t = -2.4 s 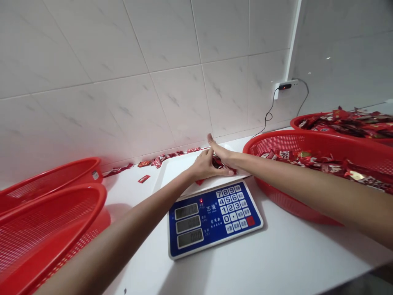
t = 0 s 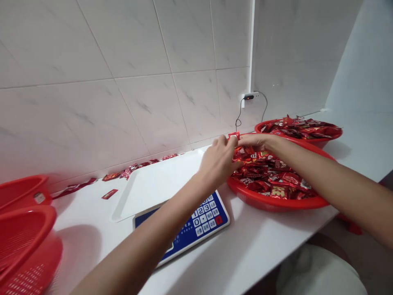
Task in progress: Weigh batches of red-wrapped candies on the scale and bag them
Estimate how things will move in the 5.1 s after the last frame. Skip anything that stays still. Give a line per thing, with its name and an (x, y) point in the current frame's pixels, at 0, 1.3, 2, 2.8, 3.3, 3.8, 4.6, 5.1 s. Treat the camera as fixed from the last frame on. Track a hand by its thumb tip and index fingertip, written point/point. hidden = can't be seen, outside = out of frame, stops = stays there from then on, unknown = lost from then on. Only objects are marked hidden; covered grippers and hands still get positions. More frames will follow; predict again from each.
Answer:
few red and orange candy packets: (234, 138) (152, 184) stops
small handful of red and white candy packets: hidden (241, 137) (234, 148) (168, 177) stops
small handful of red-wrapped candies: hidden hidden hidden hidden (287, 176) (247, 126) (179, 169) (179, 169)
handful of dark red candy packets: hidden hidden hidden hidden hidden hidden (246, 171) (247, 158)
left hand: (237, 162)/(236, 149) (192, 164)/(189, 160) (237, 153)/(233, 146) (168, 173)/(167, 172) unknown

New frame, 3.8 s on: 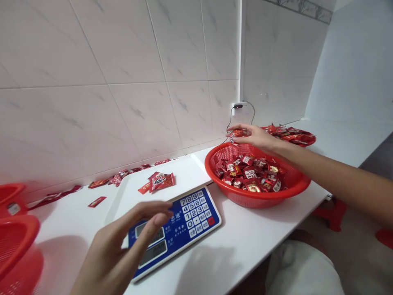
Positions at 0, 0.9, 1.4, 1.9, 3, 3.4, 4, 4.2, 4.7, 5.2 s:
small handful of red-wrapped candies: (238, 133) (175, 173) (175, 173) (175, 173) (175, 173) (175, 173) (175, 173) (175, 173) hidden hidden
handful of dark red candy packets: hidden (237, 174) (238, 162) (197, 139) (187, 152) (184, 154) (182, 156) (180, 158) (179, 177) (179, 177)
left hand: (161, 217)/(167, 211) (160, 154)/(158, 149) (120, 189)/(120, 182) (121, 190)/(121, 183) (118, 192)/(121, 185) (117, 193)/(120, 186) (119, 193)/(124, 186) (120, 193)/(124, 186) (122, 191)/(125, 185) (125, 191)/(127, 185)
right hand: (231, 140)/(227, 132) (241, 190)/(228, 177) (230, 169)/(233, 165) (189, 142)/(191, 135) (180, 157)/(184, 154) (182, 156)/(179, 153) (181, 158)/(179, 155) (179, 160)/(179, 157) (179, 163)/(178, 162) (181, 157)/(180, 158)

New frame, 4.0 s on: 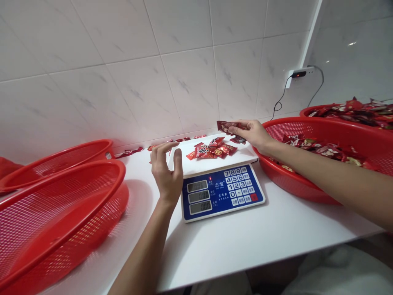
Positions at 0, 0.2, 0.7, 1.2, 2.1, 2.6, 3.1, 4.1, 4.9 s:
handful of dark red candy packets: (227, 127) (226, 128) (223, 147) (223, 147) hidden hidden hidden hidden hidden
left hand: (177, 150)/(180, 145) (177, 150)/(180, 145) (179, 150)/(181, 145) (181, 150)/(182, 145) (231, 143)/(234, 148) (291, 136)/(296, 136) (304, 169)/(306, 164) (287, 125)/(290, 125) (208, 101)/(211, 98)
right hand: (226, 129)/(224, 125) (225, 130)/(223, 128) (224, 133)/(222, 132) (227, 128)/(225, 129) (290, 149)/(284, 145) (301, 152)/(293, 150) (295, 127)/(278, 130) (284, 148)/(274, 150) (230, 124)/(226, 123)

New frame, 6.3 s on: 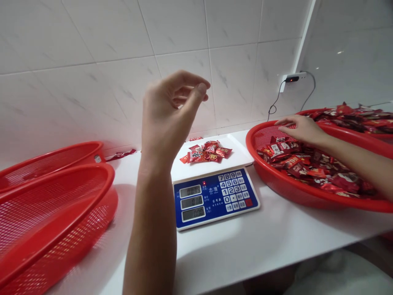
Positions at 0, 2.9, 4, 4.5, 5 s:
second batch of red-wrapped candies: (206, 153) (217, 154) (174, 131) (26, 197) (49, 224)
few leftover red-wrapped candies: hidden hidden (195, 160) (197, 169) (194, 164)
left hand: (206, 90)/(215, 89) (223, 158)/(223, 147) (182, 135)/(178, 123) (38, 197)/(53, 183) (56, 198)/(69, 185)
right hand: (280, 128)/(274, 126) (209, 118)/(222, 128) (190, 156)/(190, 153) (184, 162)/(190, 162) (188, 171)/(189, 169)

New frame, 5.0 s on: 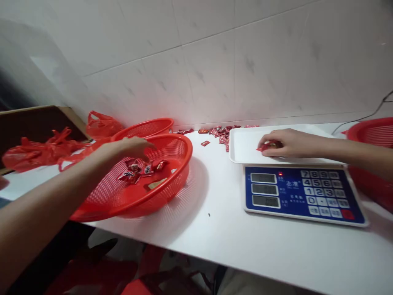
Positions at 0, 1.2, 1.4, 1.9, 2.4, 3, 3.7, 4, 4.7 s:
few leftover red-wrapped candies: (269, 147) (269, 129) hidden hidden hidden hidden hidden hidden hidden
third batch of red-wrapped candies: hidden hidden hidden (387, 160) outside (306, 107) (285, 137) stops
left hand: (158, 150)/(163, 143) (274, 128)/(280, 124) unknown
right hand: (262, 152)/(258, 151) (301, 124)/(291, 131) (375, 139)/(357, 142) (392, 173)/(376, 166) outside (298, 119)/(291, 113) (323, 121)/(304, 105) (322, 122)/(303, 108) (319, 123)/(301, 110)

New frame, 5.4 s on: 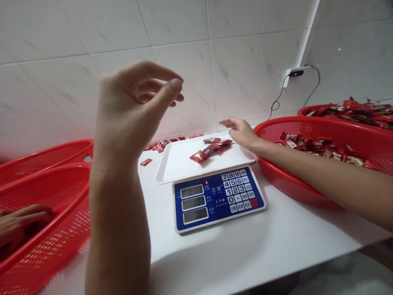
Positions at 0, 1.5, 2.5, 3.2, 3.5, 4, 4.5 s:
third batch of red-wrapped candies: (211, 149) (211, 149) (223, 146) (203, 97) (201, 108) (202, 123) (203, 155)
left hand: (182, 90)/(187, 80) (186, 95)/(191, 91) (234, 152)/(232, 141) (214, 92)/(213, 93) (212, 101)/(211, 100) (210, 126)/(213, 125) (216, 131)/(213, 121)
right hand: (231, 135)/(217, 125) (280, 159)/(271, 144) (281, 145)/(268, 142) (258, 193)/(241, 175) (256, 189)/(240, 174) (285, 135)/(280, 140) (271, 166)/(263, 161)

